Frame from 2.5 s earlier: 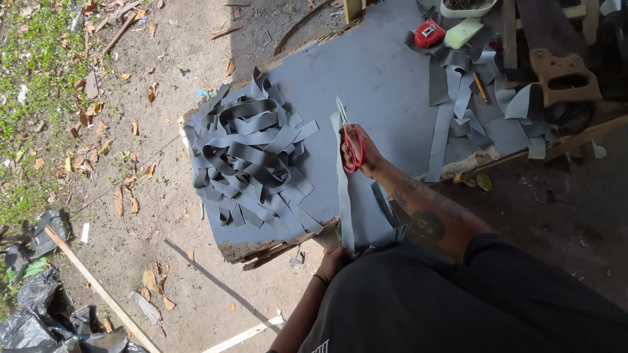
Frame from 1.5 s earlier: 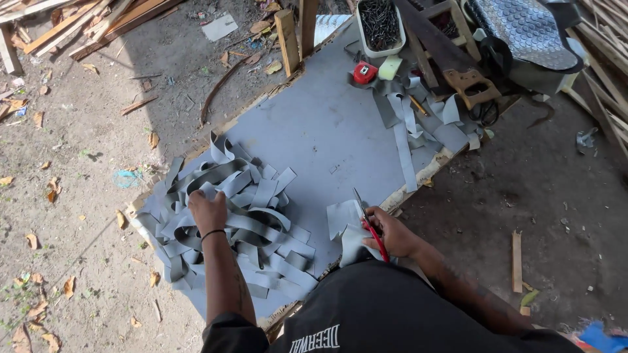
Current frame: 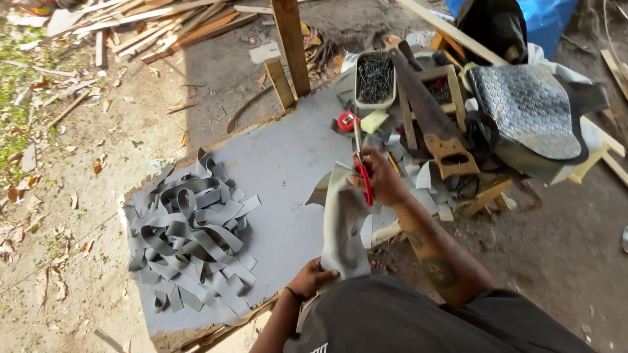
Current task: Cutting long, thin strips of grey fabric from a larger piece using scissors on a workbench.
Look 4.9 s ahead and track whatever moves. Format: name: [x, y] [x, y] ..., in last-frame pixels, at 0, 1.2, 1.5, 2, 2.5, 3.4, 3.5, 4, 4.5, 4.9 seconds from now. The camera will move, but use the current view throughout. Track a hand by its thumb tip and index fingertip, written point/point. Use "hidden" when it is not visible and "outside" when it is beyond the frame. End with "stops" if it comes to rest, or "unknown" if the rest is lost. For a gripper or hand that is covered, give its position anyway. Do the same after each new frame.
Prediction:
red-handled scissors: [361, 169] [359, 239] [364, 234] [327, 248] [309, 236] [303, 239] [301, 238] [305, 243] [299, 239] [300, 236]
large grey fabric piece: [343, 221] [211, 52] [204, 63] [285, 158] [284, 157] [286, 159] [285, 159] [285, 162] stops
left hand: [339, 274]/[342, 267] [189, 37]/[176, 32] [175, 39]/[149, 27] [289, 193]/[283, 197] [290, 202]/[290, 203] [293, 214]/[299, 214] [293, 214]/[299, 214] [291, 219]/[298, 218] stops
right hand: [350, 179]/[354, 160] [349, 240]/[357, 224] [354, 236]/[364, 220] [317, 248]/[319, 240] [300, 230]/[300, 231] [297, 229]/[292, 239] [293, 226]/[292, 244] [298, 234]/[295, 243] [293, 228]/[291, 238] [291, 225]/[291, 230]

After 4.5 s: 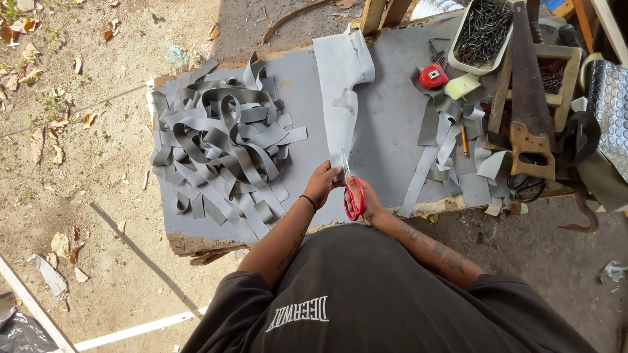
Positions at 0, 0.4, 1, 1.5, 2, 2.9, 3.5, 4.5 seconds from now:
red-handled scissors: [350, 187] [352, 184] [351, 173] [347, 163] [341, 145] [348, 171] [341, 169] [337, 168]
large grey fabric piece: [342, 99] [343, 101] [343, 110] [345, 107] [340, 109] [332, 101] [327, 99] [329, 111]
left hand: [341, 166]/[344, 165] [338, 162]/[342, 160] [336, 186]/[340, 191] [340, 201]/[338, 210] [330, 208]/[335, 216] [316, 120]/[309, 126] [327, 136]/[328, 135] [327, 179]/[329, 183]
right hand: [349, 175]/[341, 184] [347, 171]/[342, 175] [350, 160]/[344, 165] [346, 148]/[341, 156] [338, 131]/[335, 140] [344, 159]/[340, 166] [338, 156]/[332, 163] [336, 153]/[331, 160]

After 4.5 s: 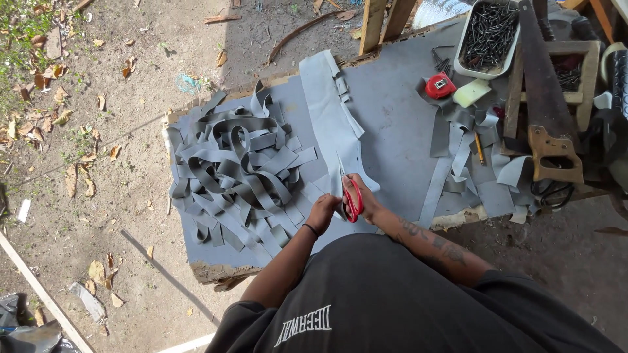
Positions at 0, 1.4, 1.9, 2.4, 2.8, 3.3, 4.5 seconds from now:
red-handled scissors: [348, 189] [336, 136] [334, 136] [342, 180] [350, 205] [345, 209] [372, 158]
large grey fabric piece: [336, 132] [342, 165] [344, 163] [334, 160] [334, 172] [340, 183] [348, 197]
left hand: [340, 200]/[342, 204] [343, 238]/[343, 236] [340, 226]/[338, 229] [323, 149]/[317, 145] [332, 177]/[334, 175] [334, 199]/[338, 202] [327, 204]/[334, 204]
right hand: [345, 175]/[341, 181] [332, 120]/[330, 126] [329, 122]/[326, 126] [335, 167]/[331, 170] [342, 190]/[338, 196] [338, 197]/[335, 200] [356, 164]/[360, 145]

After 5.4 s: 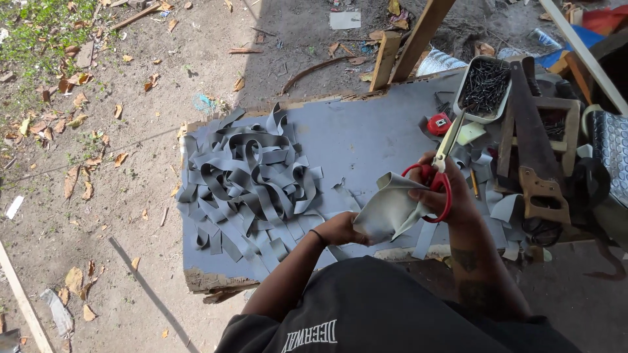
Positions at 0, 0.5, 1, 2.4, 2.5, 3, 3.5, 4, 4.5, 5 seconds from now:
red-handled scissors: [440, 172] [486, 71] [381, 1] [360, 229] [359, 226] [358, 231] [358, 235] [360, 229] [356, 220] [350, 209]
large grey fabric piece: [390, 208] [397, 158] [337, 82] [346, 149] [345, 149] [346, 153] [346, 157] [348, 167] [346, 168] [343, 171]
left hand: [373, 246]/[371, 232] [344, 245]/[346, 241] [339, 157]/[335, 154] [347, 203]/[343, 200] [349, 206]/[345, 203] [345, 205]/[343, 212] [347, 207]/[350, 207] [343, 236]/[348, 234] [348, 250]/[352, 251] [347, 263]/[352, 263]
right hand: [409, 196]/[418, 164] [439, 106]/[464, 68] outside [353, 218]/[348, 226] [352, 216]/[347, 225] [351, 216]/[348, 225] [352, 219]/[351, 225] [356, 214]/[353, 219] [352, 205]/[350, 211] [344, 195]/[344, 201]

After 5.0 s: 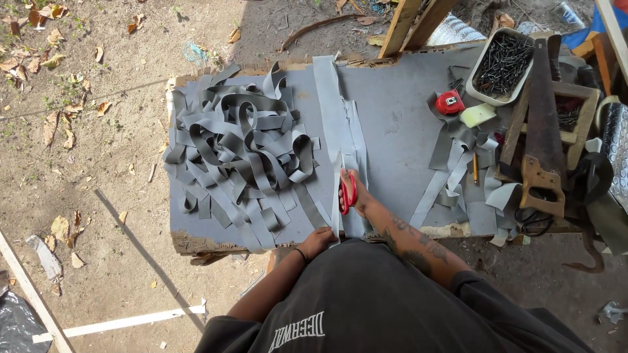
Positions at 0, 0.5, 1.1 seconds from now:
red-handled scissors: [346, 182] [346, 175] [352, 194]
left hand: [338, 237]/[343, 236] [339, 240]/[342, 234] [341, 167]/[338, 171]
right hand: [342, 167]/[340, 173] [343, 158]/[341, 164] [346, 181]/[345, 189]

